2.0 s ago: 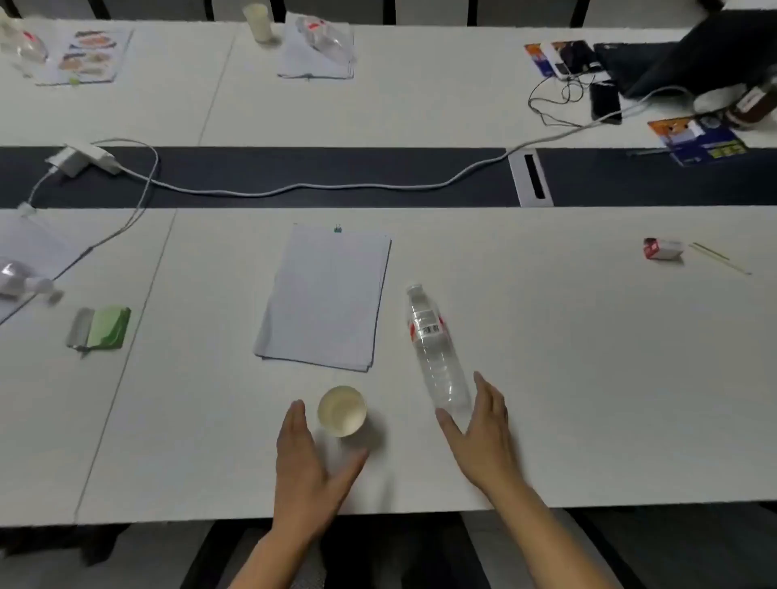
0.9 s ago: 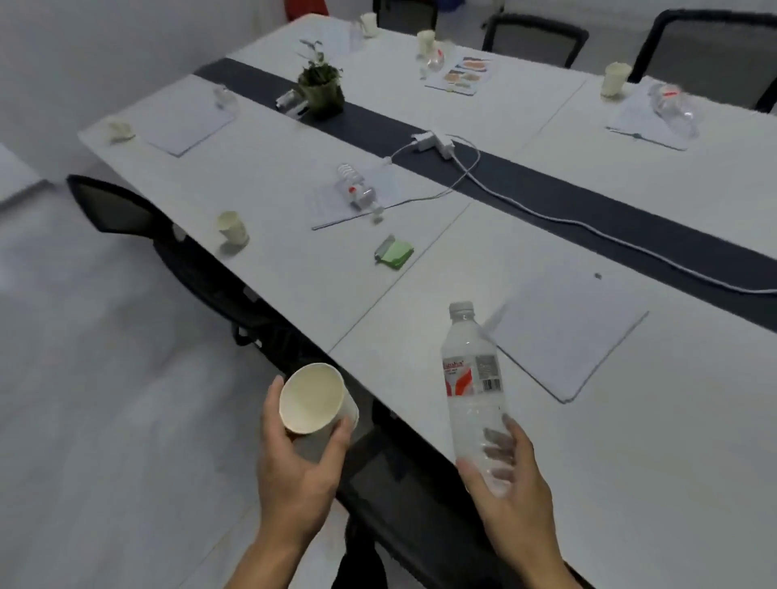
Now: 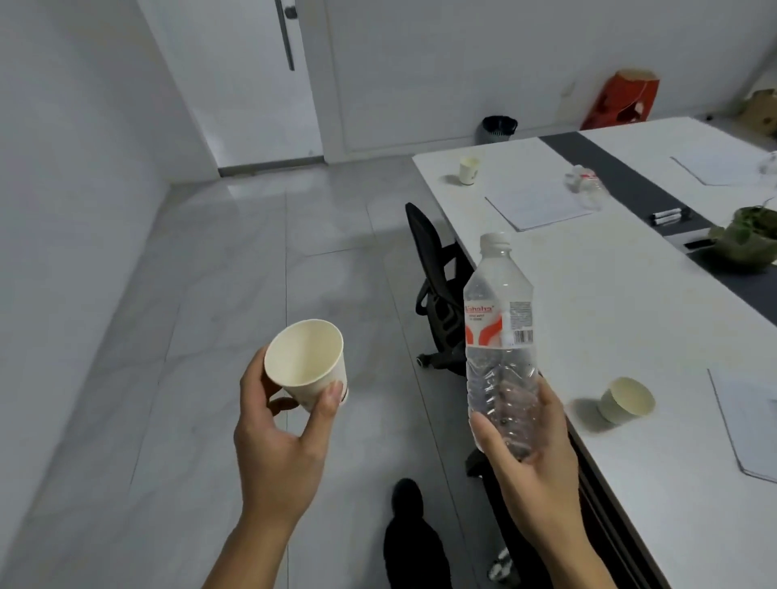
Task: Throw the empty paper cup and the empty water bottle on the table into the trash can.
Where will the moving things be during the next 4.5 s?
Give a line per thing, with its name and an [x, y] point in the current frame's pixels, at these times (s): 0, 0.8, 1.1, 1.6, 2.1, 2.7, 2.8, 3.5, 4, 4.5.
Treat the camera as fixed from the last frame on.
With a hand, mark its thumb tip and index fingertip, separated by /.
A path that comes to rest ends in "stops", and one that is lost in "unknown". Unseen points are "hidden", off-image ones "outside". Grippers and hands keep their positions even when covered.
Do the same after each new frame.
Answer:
white paper cup: [308, 362] [274, 81] [317, 45] [360, 14] outside outside outside [500, 92] [495, 120] [517, 40]
clear water bottle with red label: [500, 346] [349, 86] [377, 57] [405, 28] outside outside outside [507, 95] [501, 122] [520, 41]
left hand: [336, 393]/[286, 346] [286, 101]/[266, 77] [322, 56]/[311, 43] [365, 25]/[357, 12] outside outside outside [500, 92]/[500, 91] [498, 119]/[495, 121] [509, 37]/[510, 39]
right hand: [475, 422]/[522, 368] [344, 111]/[359, 94] [368, 79]/[386, 67] [396, 44]/[411, 39] [441, 10]/[457, 10] [495, 8]/[510, 8] [498, 8]/[513, 9] [504, 101]/[510, 103] [497, 126]/[504, 128] [528, 46]/[526, 52]

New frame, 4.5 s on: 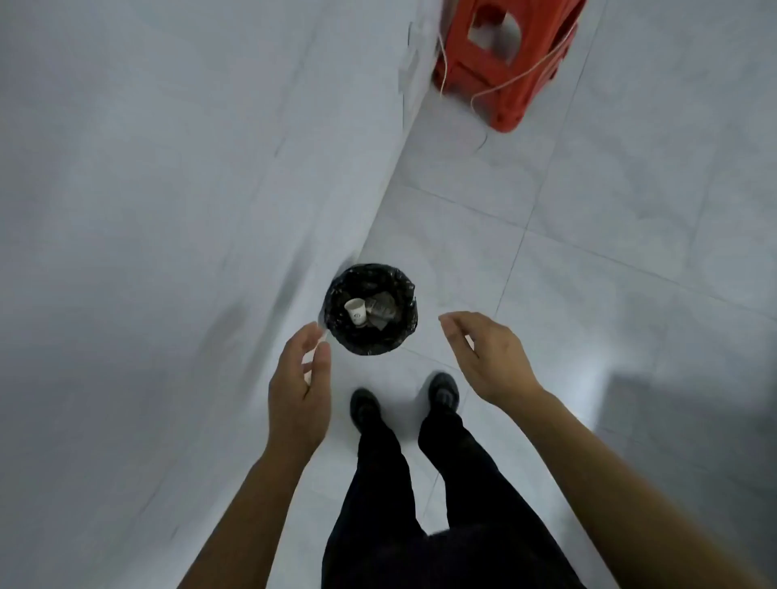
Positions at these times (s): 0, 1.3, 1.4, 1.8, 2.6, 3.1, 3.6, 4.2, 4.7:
left hand: [321, 346]/[320, 324] outside outside outside unknown
right hand: [448, 320]/[441, 322] outside outside outside unknown

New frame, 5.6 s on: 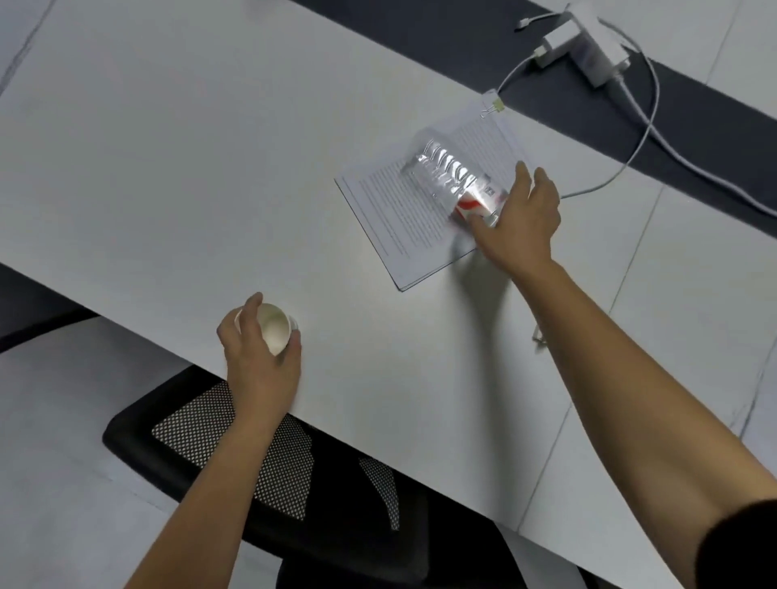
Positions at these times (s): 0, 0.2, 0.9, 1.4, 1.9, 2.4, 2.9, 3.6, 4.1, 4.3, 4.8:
white paper cup: [268, 329] [271, 328] [275, 328] [245, 360] outside outside outside outside outside outside outside
clear water bottle with red label: [459, 182] [442, 178] [418, 322] [403, 337] [242, 464] outside outside outside outside outside outside
left hand: [298, 327]/[259, 295] [298, 331]/[263, 294] [296, 341]/[275, 296] [269, 373]/[245, 324] outside unknown
right hand: [470, 211]/[524, 167] [447, 209]/[481, 162] [443, 334]/[468, 279] [370, 364]/[444, 298] [223, 518]/[207, 422] outside outside outside outside outside outside

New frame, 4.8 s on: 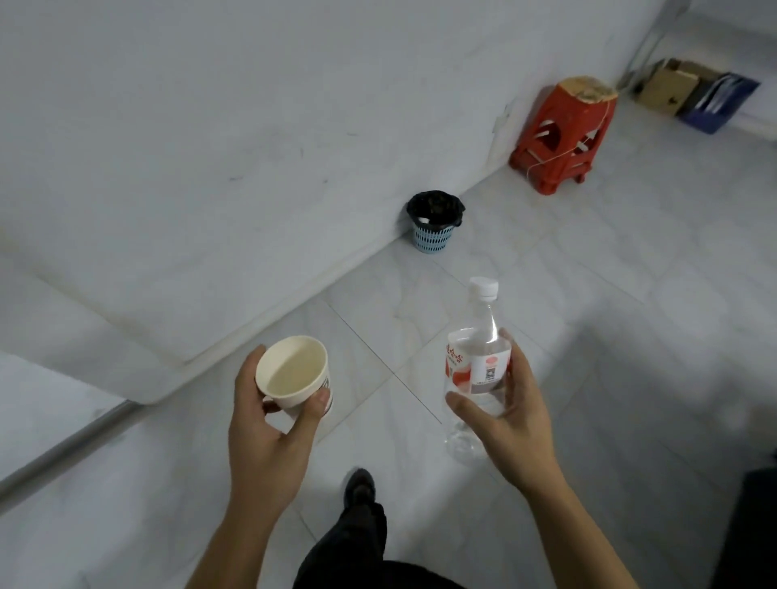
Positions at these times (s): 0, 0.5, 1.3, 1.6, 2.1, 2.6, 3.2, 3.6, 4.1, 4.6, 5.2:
white paper cup: [295, 375] [403, 132] [431, 57] [435, 98] [427, 200] [422, 213] [422, 213] [422, 213] hidden hidden hidden
clear water bottle with red label: [477, 367] [497, 176] [481, 66] [472, 107] [449, 200] [437, 206] [437, 206] [437, 206] hidden hidden hidden
left hand: [324, 401]/[271, 346] [415, 144]/[394, 113] [438, 59]/[428, 50] [443, 95]/[432, 95] [435, 200]/[424, 195] [432, 185]/[426, 186] [465, 35]/[463, 34] outside [514, 66]/[535, 57] [504, 211]/[535, 204] outside
right hand: [453, 400]/[488, 335] [475, 191]/[513, 161] [467, 82]/[491, 59] [462, 118]/[481, 102] [440, 199]/[453, 201] [451, 192]/[456, 196] [507, 40]/[513, 44] [536, 16]/[549, 19] [481, 110]/[500, 123] [383, 295]/[388, 320] outside

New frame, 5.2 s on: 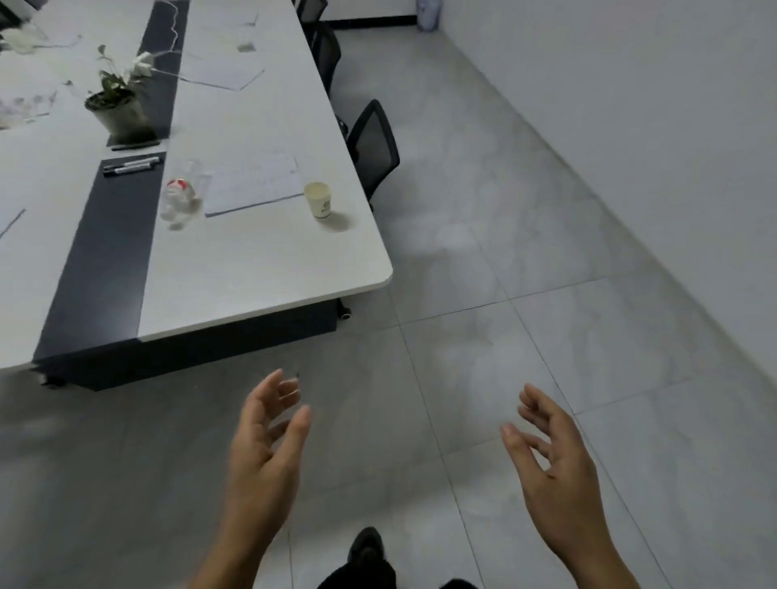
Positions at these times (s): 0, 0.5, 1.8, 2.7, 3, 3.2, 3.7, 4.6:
white paper cup: [318, 199] [318, 199] [301, 201] [289, 203] [286, 204] [283, 205] [245, 140] outside
clear water bottle with red label: [181, 197] [181, 197] [184, 181] [206, 262] [192, 256] [198, 251] [143, 202] outside
left hand: [305, 411]/[287, 372] [419, 225]/[406, 202] [190, 165]/[171, 163] [197, 246]/[198, 221] [202, 218]/[161, 238] [204, 225]/[168, 228] [140, 155]/[101, 160] outside
right hand: [508, 427]/[524, 387] [528, 227]/[532, 208] [285, 199]/[301, 182] [276, 204]/[285, 187] [274, 205]/[282, 188] [273, 206]/[278, 187] [236, 144]/[239, 117] outside

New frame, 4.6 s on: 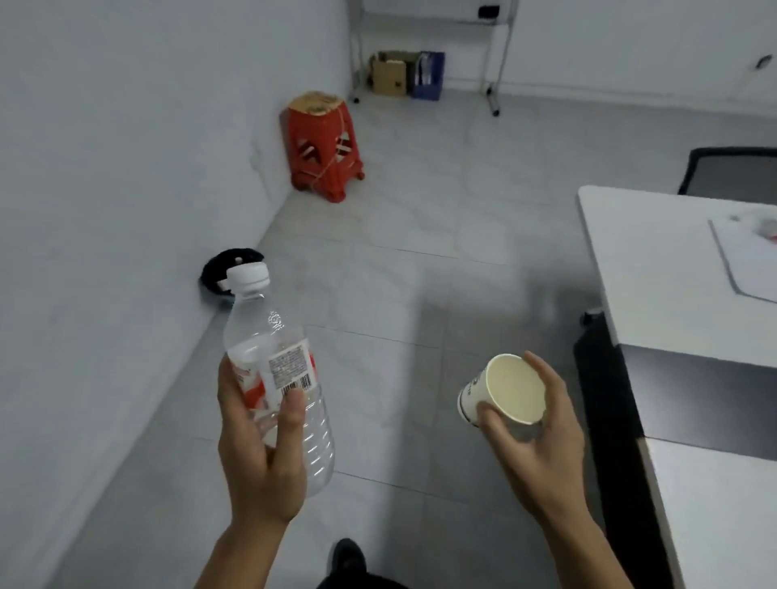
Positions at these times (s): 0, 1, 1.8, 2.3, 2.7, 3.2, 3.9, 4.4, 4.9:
white paper cup: [503, 391] [209, 115] [193, 148] [227, 241] [216, 269] [216, 273] [216, 273] [216, 273] hidden
clear water bottle with red label: [278, 379] [65, 111] [135, 159] [182, 224] [178, 245] [232, 266] [226, 256] stops
left hand: [295, 393]/[253, 346] [81, 125]/[49, 118] [143, 161]/[124, 163] [193, 227]/[175, 230] [189, 252]/[171, 254] [231, 272]/[219, 277] [162, 172]/[156, 176] [107, 97]/[104, 94] [210, 62]/[209, 52]
right hand: [479, 413]/[513, 358] [202, 128]/[221, 109] [185, 152]/[202, 146] [221, 245]/[233, 237] [213, 275]/[223, 265] [253, 270]/[255, 261] [211, 162]/[219, 161] [185, 80]/[192, 78] [278, 67]/[298, 66]

